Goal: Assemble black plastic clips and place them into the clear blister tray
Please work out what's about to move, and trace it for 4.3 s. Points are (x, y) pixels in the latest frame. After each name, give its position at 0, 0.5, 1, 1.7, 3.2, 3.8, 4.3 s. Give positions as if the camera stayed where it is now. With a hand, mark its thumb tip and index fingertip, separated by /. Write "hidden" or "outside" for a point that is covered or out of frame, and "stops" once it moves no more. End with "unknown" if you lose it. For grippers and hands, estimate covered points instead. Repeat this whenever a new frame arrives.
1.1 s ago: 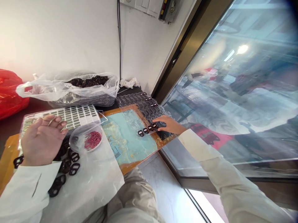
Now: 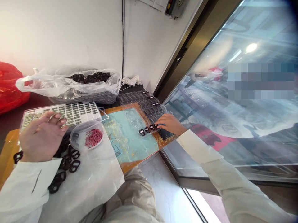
black plastic clip: hidden hidden hidden hidden hidden (39, 144) (49, 113)
left hand: (48, 117)/(51, 114) (46, 117)/(50, 114) (41, 117)/(47, 115) (44, 116)/(49, 115) (26, 120)/(28, 121) (24, 120)/(27, 122) (35, 113)/(54, 114)
right hand: (157, 126)/(154, 125) (157, 126)/(155, 124) (158, 126)/(155, 124) (157, 126)/(154, 124) (64, 154)/(62, 145) (37, 153)/(35, 139) (52, 114)/(46, 109)

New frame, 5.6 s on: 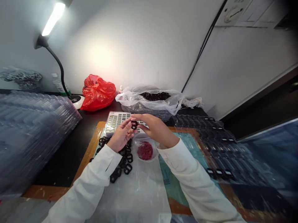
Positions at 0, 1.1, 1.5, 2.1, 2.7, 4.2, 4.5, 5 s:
black plastic clip: (134, 125) (129, 121) (135, 126) (135, 126) (134, 125) (129, 121) (133, 125) (134, 127)
right hand: (138, 126)/(130, 117) (142, 122)/(142, 123) (136, 122)/(135, 123) (137, 122)/(135, 124) (138, 122)/(132, 124) (144, 142)/(141, 144) (141, 123)/(139, 120) (139, 123)/(135, 120)

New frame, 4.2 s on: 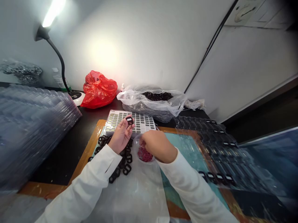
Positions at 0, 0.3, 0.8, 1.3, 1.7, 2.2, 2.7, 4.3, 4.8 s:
black plastic clip: (130, 121) (134, 125) (135, 127) (135, 127) (135, 128) (135, 129) (135, 128) (245, 181) (241, 180)
left hand: (127, 118)/(130, 116) (130, 123)/(135, 119) (130, 126)/(137, 121) stops
right hand: (145, 143)/(141, 144) (143, 123)/(141, 121) (140, 123)/(137, 120) (140, 123)/(137, 121) (138, 125)/(133, 122) (140, 125)/(135, 124) (144, 125)/(135, 126) (247, 186)/(240, 173) (245, 185)/(236, 171)

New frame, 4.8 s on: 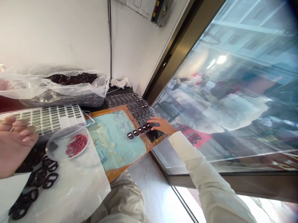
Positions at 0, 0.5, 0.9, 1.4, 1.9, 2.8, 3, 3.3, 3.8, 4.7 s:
black plastic clip: hidden hidden hidden hidden hidden (20, 128) (22, 125) (22, 125) (8, 126) (15, 127)
right hand: (151, 128)/(147, 122) (145, 130)/(143, 125) (50, 168)/(54, 170) (43, 166)/(46, 166) (30, 161)/(37, 164) (24, 122)/(23, 123) (28, 118)/(31, 122) (24, 125)/(34, 135) (65, 137)/(63, 139) (73, 138)/(74, 142)

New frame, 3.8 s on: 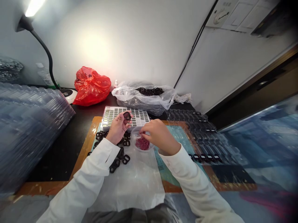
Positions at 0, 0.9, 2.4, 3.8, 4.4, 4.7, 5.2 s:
left hand: (123, 112)/(129, 112) (121, 110)/(131, 114) (121, 112)/(130, 114) (123, 115)/(131, 116) (123, 115)/(130, 116) (120, 111)/(129, 115) (116, 111)/(127, 111)
right hand: (142, 134)/(141, 135) (142, 136)/(142, 139) (143, 120)/(144, 119) (130, 115)/(127, 116) (130, 116)/(127, 118) (132, 114)/(129, 114) (124, 126)/(126, 125)

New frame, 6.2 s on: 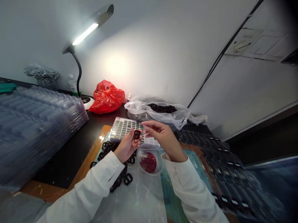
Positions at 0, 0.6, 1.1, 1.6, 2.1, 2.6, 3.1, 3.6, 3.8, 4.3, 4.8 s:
black plastic clip: (137, 134) (139, 137) (139, 137) (140, 137) (140, 136) (140, 137) (139, 136) (136, 132) (135, 133) (133, 128) (133, 128)
left hand: (133, 126)/(141, 132) (135, 130)/(141, 134) (136, 130)/(139, 133) (138, 131)/(141, 133) (138, 131)/(140, 133) (138, 131)/(140, 133) (136, 130)/(139, 132) (132, 128)/(137, 129) (132, 127)/(136, 129) (128, 123)/(134, 127) (129, 123)/(134, 127)
right hand: (144, 128)/(142, 124) (143, 132)/(138, 131) (143, 133)/(138, 134) (145, 132)/(140, 134) (143, 132)/(139, 133) (143, 131)/(139, 133) (142, 132)/(137, 135) (146, 134)/(137, 129) (144, 136)/(134, 133) (153, 163)/(149, 162) (149, 153)/(147, 153)

